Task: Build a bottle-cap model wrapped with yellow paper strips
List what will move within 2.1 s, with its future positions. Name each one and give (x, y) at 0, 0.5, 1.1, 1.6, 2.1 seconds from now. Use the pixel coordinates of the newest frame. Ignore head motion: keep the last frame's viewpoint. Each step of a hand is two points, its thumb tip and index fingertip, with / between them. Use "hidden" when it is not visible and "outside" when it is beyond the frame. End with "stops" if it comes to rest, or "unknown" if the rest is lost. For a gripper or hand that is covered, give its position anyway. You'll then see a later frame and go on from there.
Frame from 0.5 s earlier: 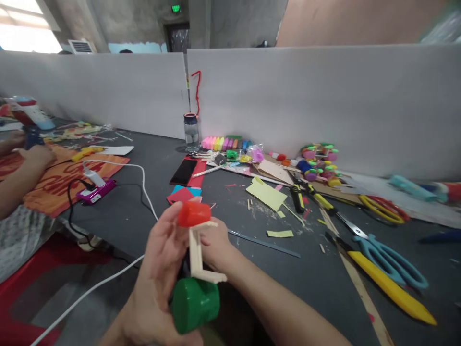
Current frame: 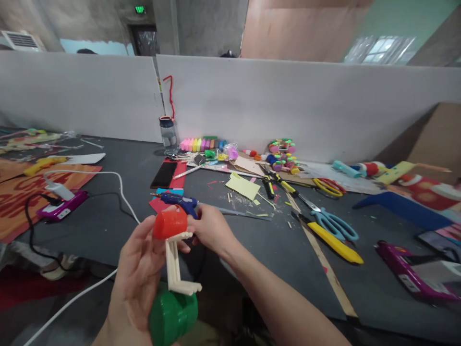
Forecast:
red and green bottle-cap model with wooden sticks: (173, 269) (229, 241) (243, 199) (233, 197) (232, 197)
blue hot glue gun: (181, 203) (308, 175) (296, 185) hidden hidden
left hand: (166, 321)/(150, 218) (238, 303)/(206, 196) (250, 227)/(230, 174) (240, 223)/(220, 176) (240, 222)/(223, 178)
right hand: (182, 217)/(187, 219) (298, 187)/(294, 195) (288, 192)/(287, 198) unknown

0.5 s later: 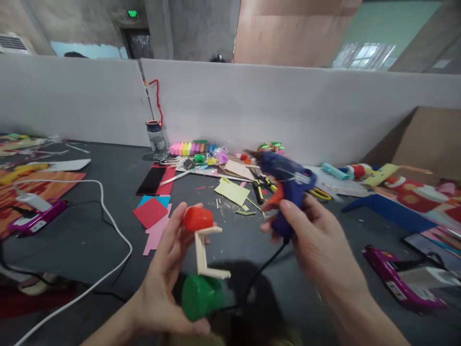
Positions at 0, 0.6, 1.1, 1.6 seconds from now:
red and green bottle-cap model with wooden sticks: (201, 258) (226, 207) (218, 204) (217, 204)
blue hot glue gun: (287, 183) (281, 191) hidden hidden
left hand: (204, 333)/(182, 207) (231, 238)/(215, 180) (222, 233)/(206, 182) (223, 232)/(209, 184)

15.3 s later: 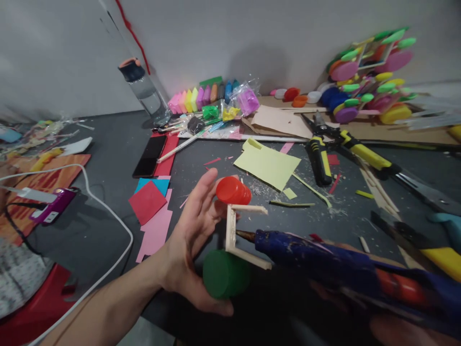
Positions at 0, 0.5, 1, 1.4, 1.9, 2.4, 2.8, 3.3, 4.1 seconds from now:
red and green bottle-cap model with wooden sticks: (230, 234) (96, 185) hidden hidden hidden (280, 263) (285, 262) (289, 264) (282, 264)
yellow paper strip: (292, 204) (292, 204) (292, 204) (292, 204) (286, 210) (325, 227) (371, 241) (362, 249) (343, 250)
blue hot glue gun: hidden hidden (190, 195) (169, 203) stops

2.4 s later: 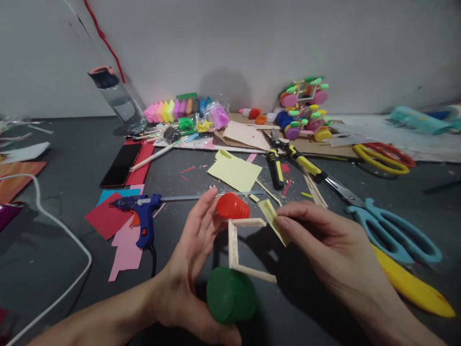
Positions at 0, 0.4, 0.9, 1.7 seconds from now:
yellow paper strip: (273, 221) (297, 228) (289, 233) (278, 236)
right hand: (275, 217)/(272, 219) (286, 225)/(289, 229) (279, 237)/(281, 246) (288, 238)/(273, 235)

